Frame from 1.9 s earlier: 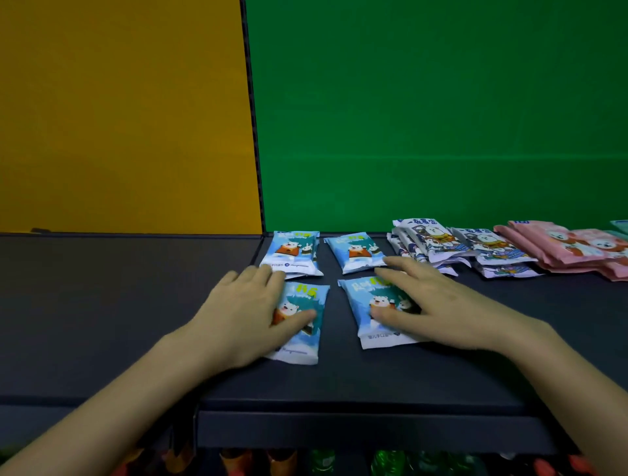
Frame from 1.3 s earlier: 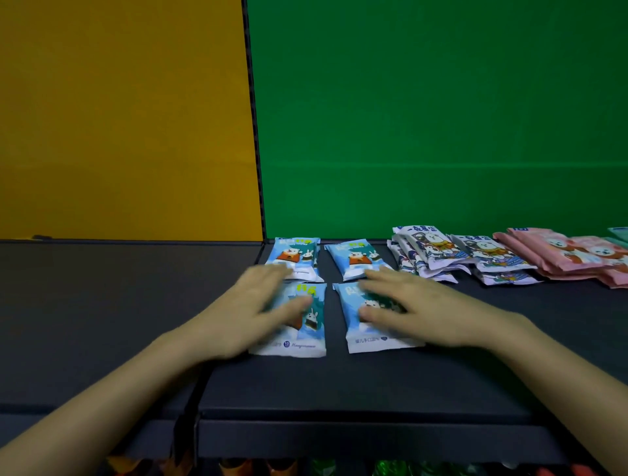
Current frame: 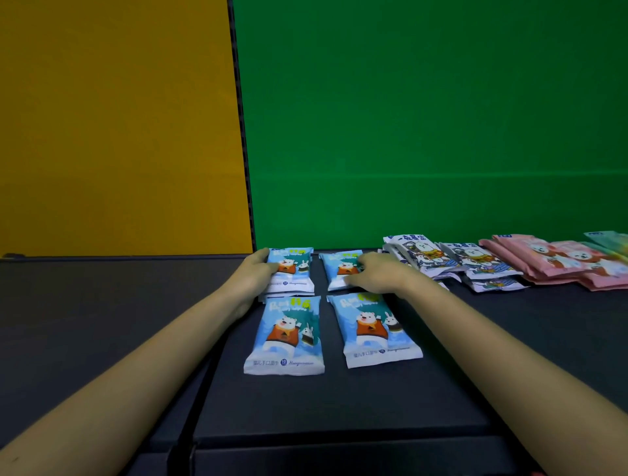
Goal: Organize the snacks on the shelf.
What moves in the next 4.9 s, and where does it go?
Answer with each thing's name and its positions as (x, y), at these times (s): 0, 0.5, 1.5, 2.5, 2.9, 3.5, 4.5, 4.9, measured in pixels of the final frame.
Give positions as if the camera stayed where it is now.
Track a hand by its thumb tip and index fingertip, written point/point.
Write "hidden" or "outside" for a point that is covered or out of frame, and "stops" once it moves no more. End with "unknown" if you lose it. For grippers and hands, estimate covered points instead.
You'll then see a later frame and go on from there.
white cartoon snack packet: (424, 253) (427, 254) (431, 254) (471, 322) (490, 335) (475, 325) (463, 322) (463, 322)
white cartoon snack packet: (478, 260) (478, 260) (479, 260) (560, 323) (578, 329) (556, 325) (555, 319) (555, 319)
stack of white cartoon snack packets: (410, 271) (410, 271) (410, 271) (410, 271) (410, 271) (410, 271) (414, 267) (421, 266)
left hand: (277, 260)/(268, 247) (280, 242)/(276, 226) (453, 255)/(404, 244) (493, 323)/(440, 295) (510, 353)/(483, 303) (506, 342)/(470, 299) (402, 271)/(409, 270) (409, 268)/(406, 266)
right hand: (345, 276)/(359, 276) (371, 254)/(372, 247) (453, 261)/(472, 239) (537, 318)/(528, 288) (588, 352)/(528, 293) (558, 337)/(520, 310) (426, 259)/(436, 265) (437, 253)/(445, 262)

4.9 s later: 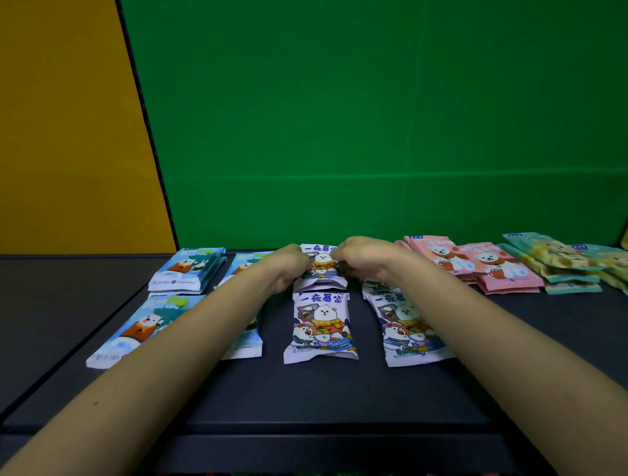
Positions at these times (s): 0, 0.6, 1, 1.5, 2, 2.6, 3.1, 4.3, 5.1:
pink snack packet: (442, 254) (442, 254) (442, 254) (452, 258) (451, 256) (477, 300) (506, 328) (490, 325) (490, 325)
pink snack packet: (498, 265) (498, 265) (498, 265) (501, 267) (494, 268) (564, 302) (589, 333) (581, 324) (581, 324)
left hand: (309, 269)/(311, 267) (306, 265)/(297, 252) (316, 231)/(315, 223) (467, 239)/(423, 252) (478, 258)/(440, 256) (511, 296)/(447, 275) (540, 361)/(513, 307) (462, 284)/(446, 248) (615, 247)/(539, 255)
right hand: (331, 254)/(334, 263) (370, 267)/(393, 278) (414, 233)/(405, 227) (485, 261)/(506, 262) (473, 261)/(488, 250) (551, 300)/(552, 270) (610, 369)/(552, 307) (498, 276)/(479, 263) (607, 259)/outside

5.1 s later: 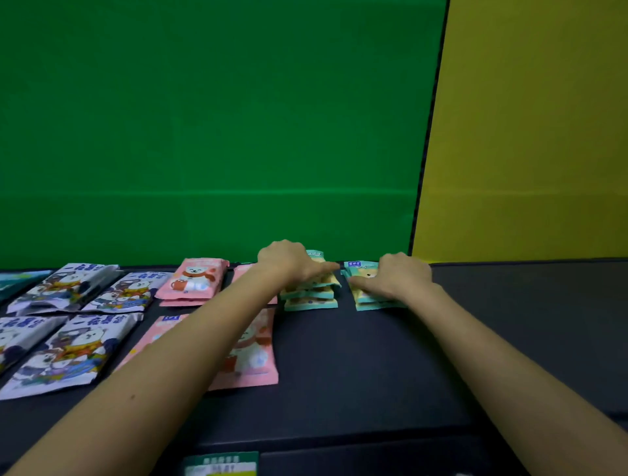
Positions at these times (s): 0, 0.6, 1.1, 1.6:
green and yellow snack packet: (317, 270) (315, 263) (327, 344) (328, 349)
green and yellow snack packet: (371, 281) (381, 269) (399, 338) (405, 345)
left hand: (341, 264)/(295, 272) (345, 262)/(299, 260) (361, 330)/(322, 292) (348, 374)/(343, 323)
right hand: (346, 276)/(383, 272) (360, 270)/(384, 250) (387, 338)/(376, 301) (403, 377)/(379, 321)

